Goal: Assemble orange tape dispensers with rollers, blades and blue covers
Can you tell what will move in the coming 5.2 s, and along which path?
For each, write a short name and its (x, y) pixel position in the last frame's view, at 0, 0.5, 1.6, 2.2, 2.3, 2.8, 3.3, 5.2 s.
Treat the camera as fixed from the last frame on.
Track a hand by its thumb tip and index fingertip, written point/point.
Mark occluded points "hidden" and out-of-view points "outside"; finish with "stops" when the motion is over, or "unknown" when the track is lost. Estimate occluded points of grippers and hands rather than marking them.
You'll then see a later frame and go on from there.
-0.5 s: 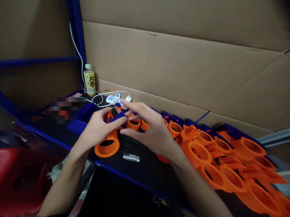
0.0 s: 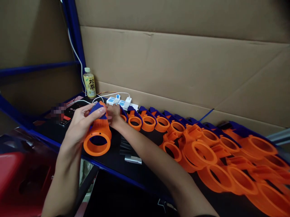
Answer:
orange tape dispenser body: (98, 134) (110, 128) (130, 134) (131, 135) (130, 134) (126, 134) (129, 134) (236, 136)
small blue side cap: (97, 110) (97, 106) (115, 114) (117, 117) (116, 117) (119, 133) (118, 124) hidden
curved blue cover: hidden hidden (134, 118) (133, 119) (132, 121) (136, 132) (133, 127) (234, 127)
left hand: (103, 108)/(105, 107) (98, 98)/(110, 103) (124, 113)/(122, 111) (128, 122)/(123, 112) (127, 121)/(122, 112) (132, 140)/(128, 112) (129, 127)/(125, 111) (119, 111)/(126, 111)
right hand: (100, 112)/(103, 107) (102, 102)/(104, 99) (129, 125)/(130, 116) (129, 126)/(130, 117) (131, 121)/(130, 116) (135, 122)/(134, 115) (132, 119)/(127, 114) (228, 128)/(234, 124)

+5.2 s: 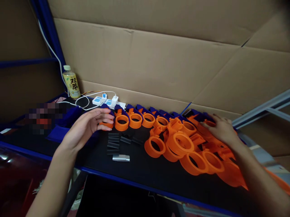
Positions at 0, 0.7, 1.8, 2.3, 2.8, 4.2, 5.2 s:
orange tape dispenser body: (155, 145) (153, 144) (97, 132) (112, 152) (111, 153) (111, 142) (121, 153)
serrated metal blade: hidden hidden (119, 158) (139, 127) (136, 125) (118, 115) (127, 121)
black roller: hidden hidden hidden hidden hidden (136, 141) (128, 125)
left hand: (101, 110)/(110, 110) (110, 115)/(117, 115) (102, 107)/(106, 116) (128, 127)/(127, 126) (128, 130)/(127, 127) (116, 118)/(116, 119) (128, 124)/(128, 125)
right hand: (202, 119)/(207, 114) (155, 151)/(156, 151) (126, 160)/(124, 163) (143, 131)/(143, 130) (139, 129)/(139, 129) (143, 141)/(139, 138) (137, 132)/(128, 129)

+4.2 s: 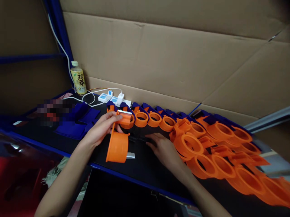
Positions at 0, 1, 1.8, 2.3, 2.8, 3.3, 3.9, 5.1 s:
orange tape dispenser body: (119, 140) (130, 151) (88, 130) (108, 137) (114, 140) (111, 143) (112, 147) (85, 135)
serrated metal blade: (125, 112) (134, 119) hidden hidden hidden hidden (120, 112) hidden
black roller: (141, 140) (135, 123) (91, 101) (113, 110) (117, 112) (119, 115) (119, 116) hidden
small blue side cap: hidden hidden hidden (130, 111) (124, 114) (125, 119) (128, 120) (82, 108)
left hand: (123, 115)/(122, 117) (135, 122)/(135, 123) (89, 96)/(95, 107) (111, 104)/(113, 111) (116, 106)/(117, 114) (120, 108)/(121, 117) (123, 122)/(123, 117) (87, 106)/(91, 105)
right hand: (148, 141)/(145, 137) (144, 131)/(135, 127) (101, 139)/(97, 141) (131, 110)/(129, 105) (126, 120)/(122, 107) (125, 126)/(124, 114) (127, 128)/(128, 119) (101, 119)/(98, 121)

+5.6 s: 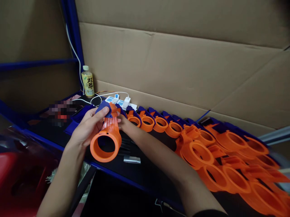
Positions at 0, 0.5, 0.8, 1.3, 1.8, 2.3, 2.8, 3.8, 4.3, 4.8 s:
orange tape dispenser body: (107, 138) (108, 138) (122, 139) (125, 137) (126, 133) (135, 135) (136, 134) (134, 133) (145, 146) (165, 151)
small blue side cap: (104, 109) (98, 108) (117, 113) (116, 111) (116, 110) (121, 114) (122, 115) (126, 139) (133, 124) (166, 134)
curved blue cover: hidden hidden (146, 99) (145, 109) (149, 114) (141, 119) (140, 119) (147, 139) (150, 135) (174, 142)
left hand: (110, 107)/(115, 107) (101, 102)/(113, 104) (118, 107)/(126, 110) (119, 106)/(127, 109) (121, 107)/(125, 108) (127, 111)/(128, 109) (128, 114)/(126, 110) (136, 147)/(135, 115) (143, 124)/(137, 119) (138, 122)/(140, 118)

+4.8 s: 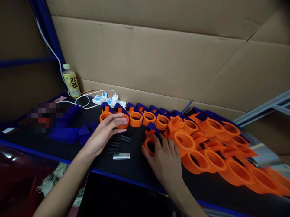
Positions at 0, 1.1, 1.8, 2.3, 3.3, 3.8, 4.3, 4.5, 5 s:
orange tape dispenser body: (152, 143) (141, 141) stops
orange tape dispenser body: (182, 139) (128, 141) (98, 133) (107, 143) (116, 154) (107, 149) (88, 130) (91, 129) (114, 141)
serrated metal blade: hidden hidden (120, 157) (135, 132) (136, 119) (120, 117) (120, 115) (119, 114) (119, 111)
black roller: hidden hidden hidden hidden hidden hidden hidden (119, 147) (124, 118)
left hand: (122, 118)/(124, 114) (123, 119)/(126, 113) (103, 107)/(105, 107) (117, 118)/(115, 117) (128, 128)/(124, 123) (119, 123)/(117, 120) (93, 105)/(99, 103) (93, 104)/(97, 103) (117, 115)/(119, 111)
right hand: (146, 144)/(154, 134) (132, 153)/(139, 128) (128, 156)/(127, 160) (142, 129)/(141, 132) (144, 120)/(144, 120) (131, 119)/(128, 116) (115, 155)/(115, 150) (118, 148)/(117, 144) (127, 118)/(127, 112)

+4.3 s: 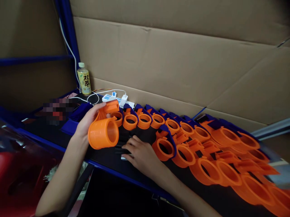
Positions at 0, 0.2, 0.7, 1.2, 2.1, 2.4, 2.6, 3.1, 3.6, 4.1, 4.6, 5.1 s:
orange tape dispenser body: (104, 128) (107, 127) (128, 141) (129, 141) (107, 138) (108, 138) (109, 137) (106, 139) (116, 138) (120, 136) (121, 135) (118, 141)
serrated metal blade: (132, 116) (131, 114) (131, 112) (125, 110) hidden hidden hidden hidden hidden (114, 107) stops
black roller: hidden (127, 147) (136, 119) (127, 114) (110, 105) (112, 105) (114, 105) (111, 105) (118, 109) (113, 111) (113, 112) (120, 111)
left hand: (107, 103)/(112, 102) (107, 102)/(111, 102) (130, 115)/(131, 111) (129, 113)/(127, 114) (109, 98)/(112, 113) (110, 99)/(114, 113) (112, 99)/(115, 113) (109, 99)/(115, 111) (117, 104)/(117, 109) (121, 107)/(118, 109) (121, 107)/(116, 111) (121, 107)/(121, 112)
right hand: (122, 154)/(123, 149) (126, 149)/(126, 144) (140, 119)/(139, 114) (135, 116)/(135, 115) (99, 123)/(105, 129) unknown

